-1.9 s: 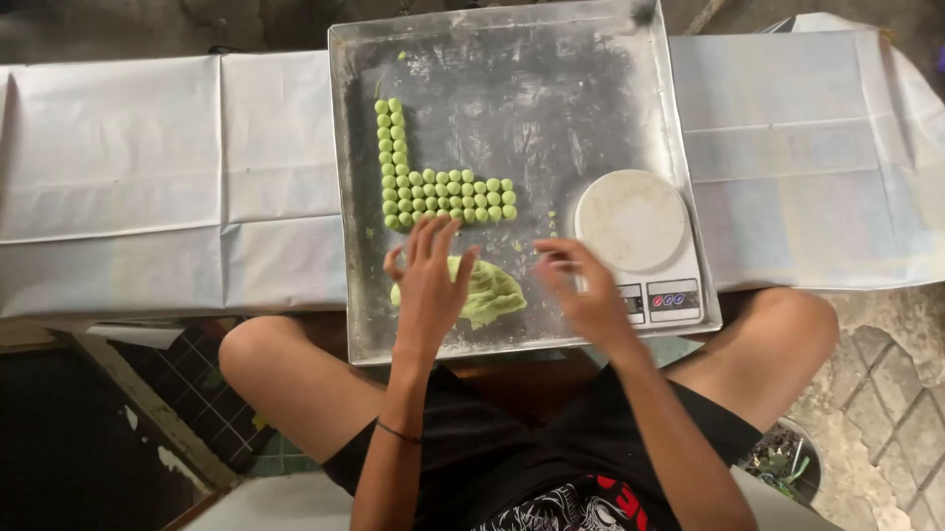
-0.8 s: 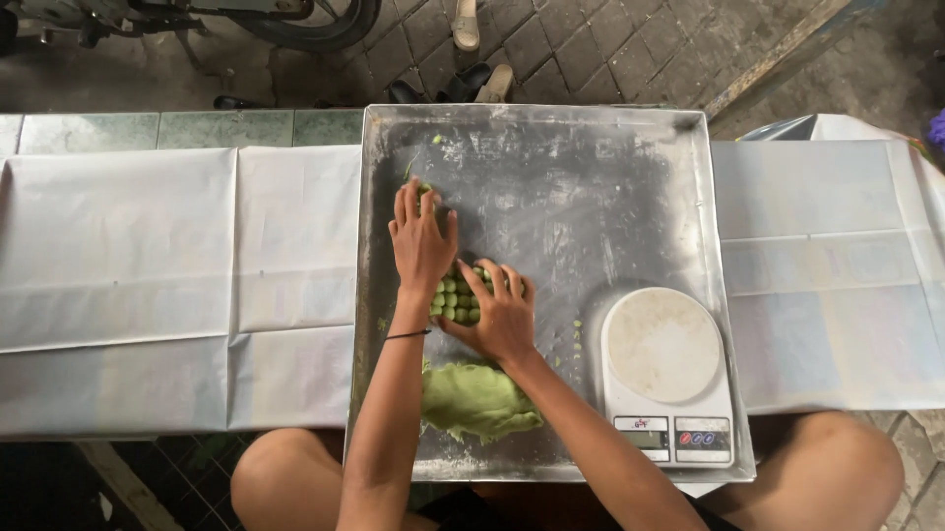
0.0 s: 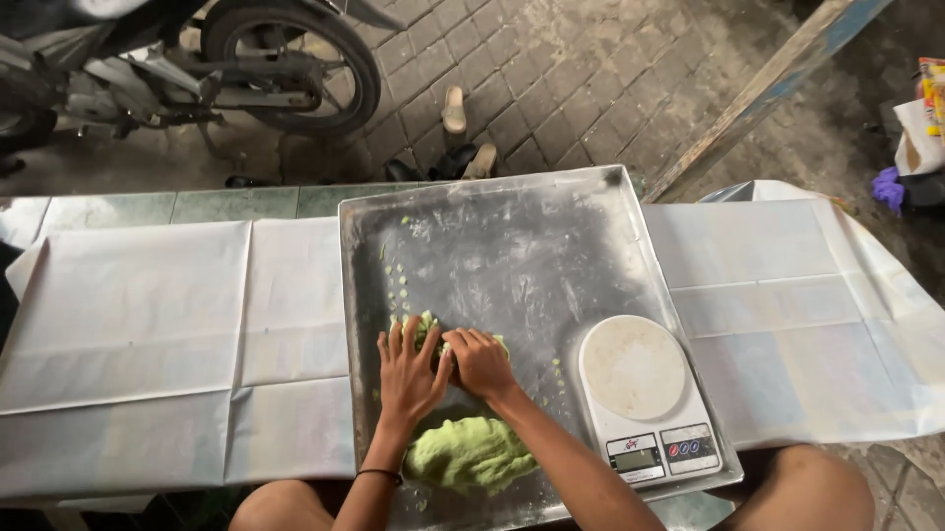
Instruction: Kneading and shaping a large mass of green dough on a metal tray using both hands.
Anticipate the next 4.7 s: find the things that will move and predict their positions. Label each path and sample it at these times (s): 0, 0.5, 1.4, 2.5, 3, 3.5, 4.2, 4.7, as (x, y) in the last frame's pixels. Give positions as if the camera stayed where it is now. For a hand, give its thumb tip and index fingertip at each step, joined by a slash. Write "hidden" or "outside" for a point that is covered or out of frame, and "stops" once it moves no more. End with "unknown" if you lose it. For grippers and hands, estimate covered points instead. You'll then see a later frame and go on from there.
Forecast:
large mass of green dough: (470, 453) (470, 453) (470, 453) (456, 446) (465, 441) (482, 417) (506, 477) (635, 423)
bunch of small green dough balls: (437, 339) (442, 348) (384, 375) (439, 385) (392, 378) (402, 391) (415, 390) (407, 379)
left hand: (448, 351)/(438, 333) (414, 335)/(430, 342) (371, 350)/(368, 343) (461, 382)/(447, 367) (390, 351)/(396, 365) (400, 361)/(416, 370) (432, 370)/(421, 361) (400, 349)/(413, 346)
right hand: (447, 351)/(450, 341) (424, 348)/(437, 339) (436, 360)/(428, 334) (452, 461)/(453, 412) (458, 449)/(457, 421) (501, 404)/(495, 383) (502, 508)/(511, 479) (538, 504)/(543, 436)

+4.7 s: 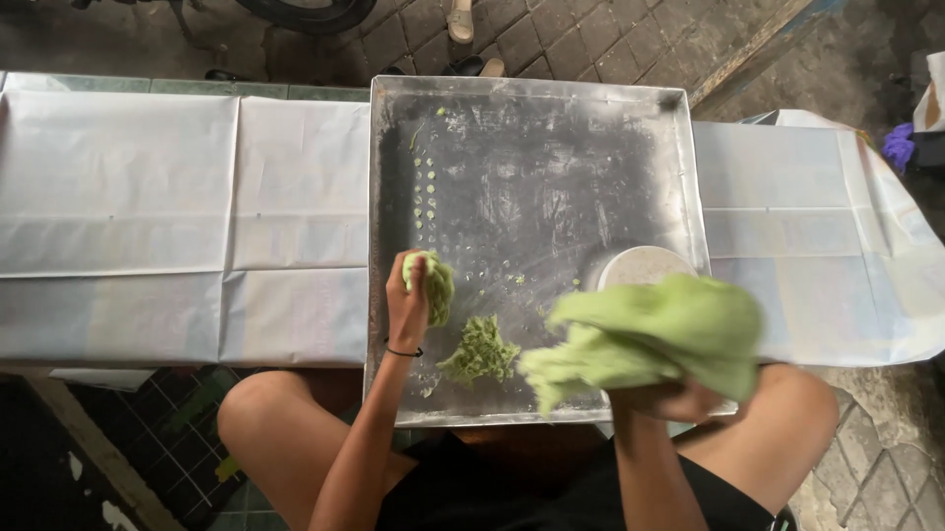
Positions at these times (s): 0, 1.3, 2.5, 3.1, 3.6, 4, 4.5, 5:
large mass of green dough: (657, 339) (506, 321) (413, 283) (413, 276) (414, 273) (416, 273) (421, 280) (423, 283)
green dough scraps: (480, 351) (480, 351) (480, 351) (440, 306) (447, 274) (453, 295) (481, 325) (502, 325)
left hand: (419, 257)/(430, 256) (496, 328)/(462, 255) (410, 283)/(387, 277) (419, 278)/(375, 273) (421, 278)/(375, 270) (424, 278)/(377, 270) (424, 287)/(381, 276) (425, 288)/(382, 276)
right hand: (558, 407)/(569, 345) (539, 314)/(525, 312) (500, 344)/(500, 307) (446, 366)/(455, 343) (482, 335)/(470, 328) (463, 365)/(460, 331) (496, 357)/(488, 342) (497, 367)/(491, 354)

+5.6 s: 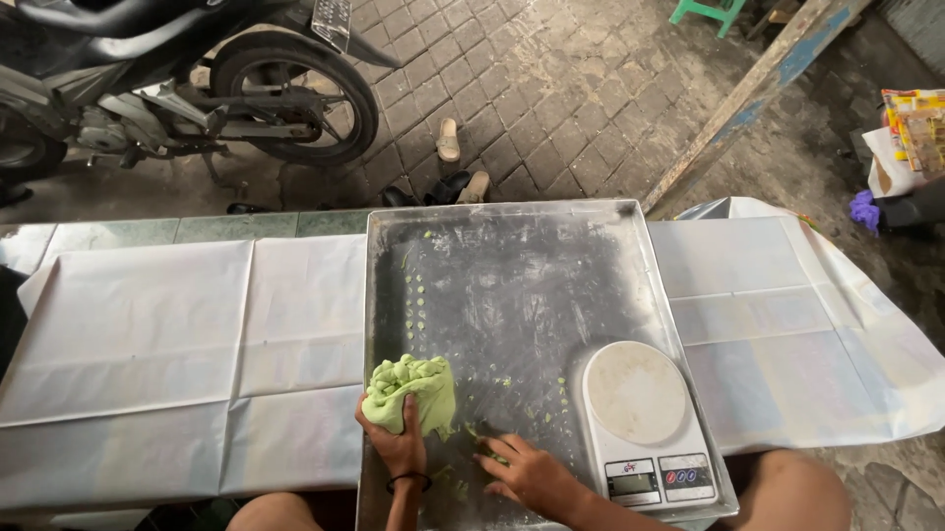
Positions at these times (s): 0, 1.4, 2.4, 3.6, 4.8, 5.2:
large mass of green dough: (411, 394) (405, 390) (409, 388) (417, 392) (458, 459) (465, 451)
green dough scraps: (484, 448) (462, 481) hidden (496, 395) hidden hidden
left hand: (410, 400)/(371, 391) (405, 396)/(368, 387) (407, 394)/(370, 385) (398, 398)/(381, 379) (411, 491)/(471, 419) (422, 426)/(451, 414)
right hand: (490, 488)/(480, 457) (453, 509)/(451, 481) (466, 495)/(463, 486) (507, 383)/(485, 379) (442, 492)/(444, 482) (483, 411)/(486, 423)

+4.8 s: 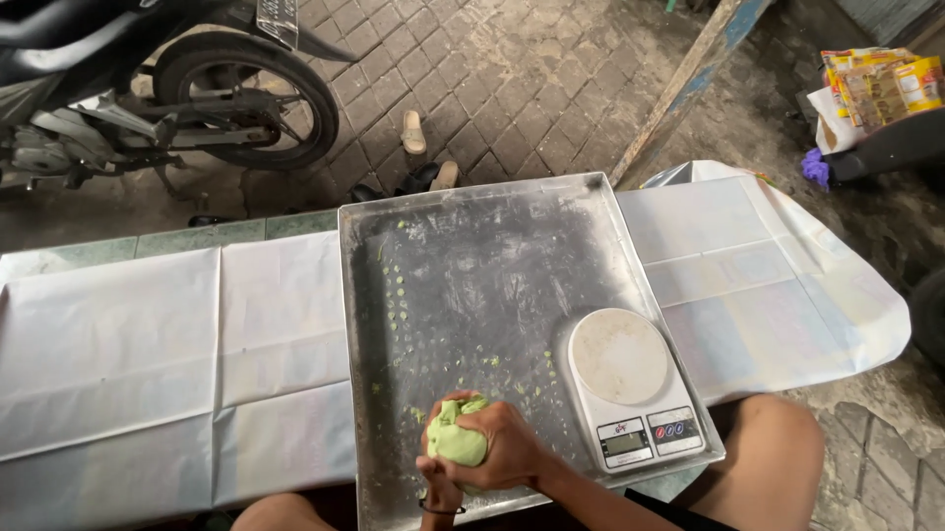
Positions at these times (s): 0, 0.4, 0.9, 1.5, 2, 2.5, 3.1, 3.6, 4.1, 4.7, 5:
large mass of green dough: (461, 432) (466, 428) (446, 404) (486, 427) (544, 351) (446, 426) (406, 418) stops
left hand: (418, 468)/(469, 396) (422, 408)/(450, 394) (400, 420)/(432, 388) (435, 391)/(464, 407) (449, 390)/(464, 359) (412, 420)/(426, 396) (339, 408)/(377, 410) (347, 398)/(392, 380) stops
right hand: (447, 465)/(449, 454) (480, 385)/(485, 398) (443, 449)/(472, 365) (491, 428)/(494, 443) (572, 341)/(556, 333) (469, 409)/(453, 391) (486, 416)/(472, 402) (469, 409)/(461, 398) (471, 473)/(465, 456) (465, 468)/(457, 460) (470, 475)/(466, 466)

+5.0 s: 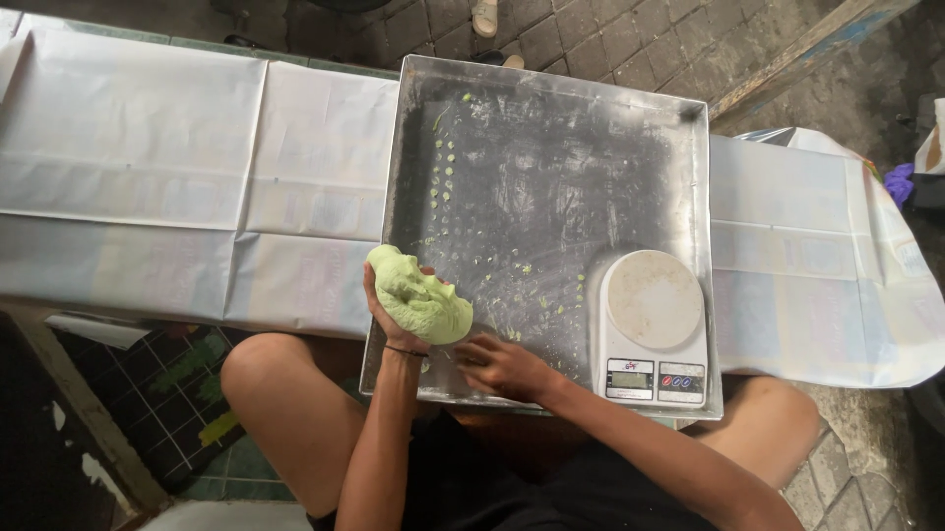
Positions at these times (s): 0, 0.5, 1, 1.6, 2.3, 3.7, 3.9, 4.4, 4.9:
left hand: (359, 267)/(412, 263) (364, 268)/(409, 263) (370, 269)/(413, 265) (375, 270)/(421, 263) (360, 258)/(408, 245) (358, 261)/(405, 244) stops
right hand: (466, 374)/(464, 365) (477, 380)/(470, 367) (464, 294)/(470, 297) (466, 234)/(467, 226) (463, 171)/(454, 149) (456, 194)/(452, 192) (454, 193)/(455, 189) (449, 194)/(453, 194) (435, 193)/(438, 191)

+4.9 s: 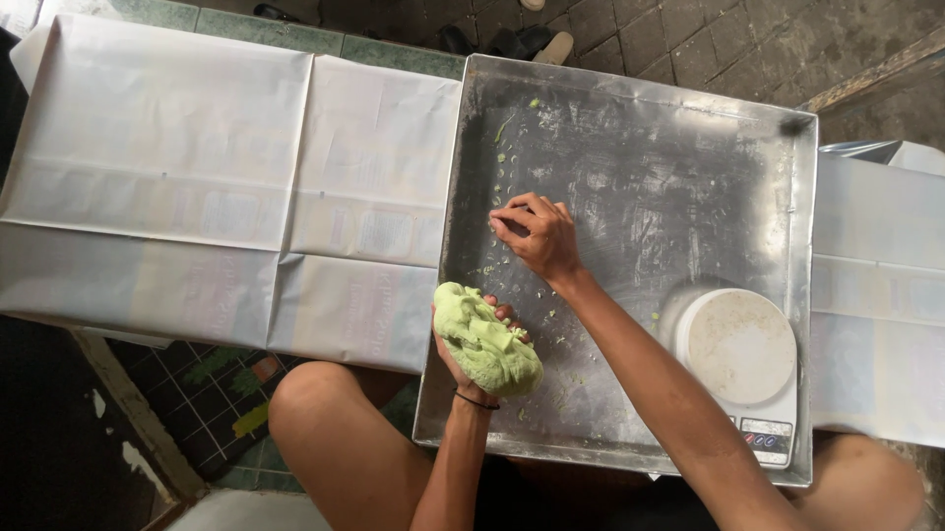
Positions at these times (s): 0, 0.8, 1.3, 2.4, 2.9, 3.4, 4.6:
large mass of green dough: (486, 341) (488, 338) (489, 331) (581, 372) (538, 369) (541, 367) (542, 377)
left hand: (406, 310)/(458, 285) (401, 310)/(454, 284) (411, 313)/(460, 286) (514, 368)/(567, 329) (495, 339)/(510, 321) (492, 353)/(530, 335) (506, 344)/(529, 335)
right hand: (491, 220)/(495, 216) (501, 220)/(505, 217) (528, 285)/(527, 281) (649, 363)/(609, 353) (621, 372)/(604, 348) (601, 362)/(594, 386) (585, 358)/(575, 379)

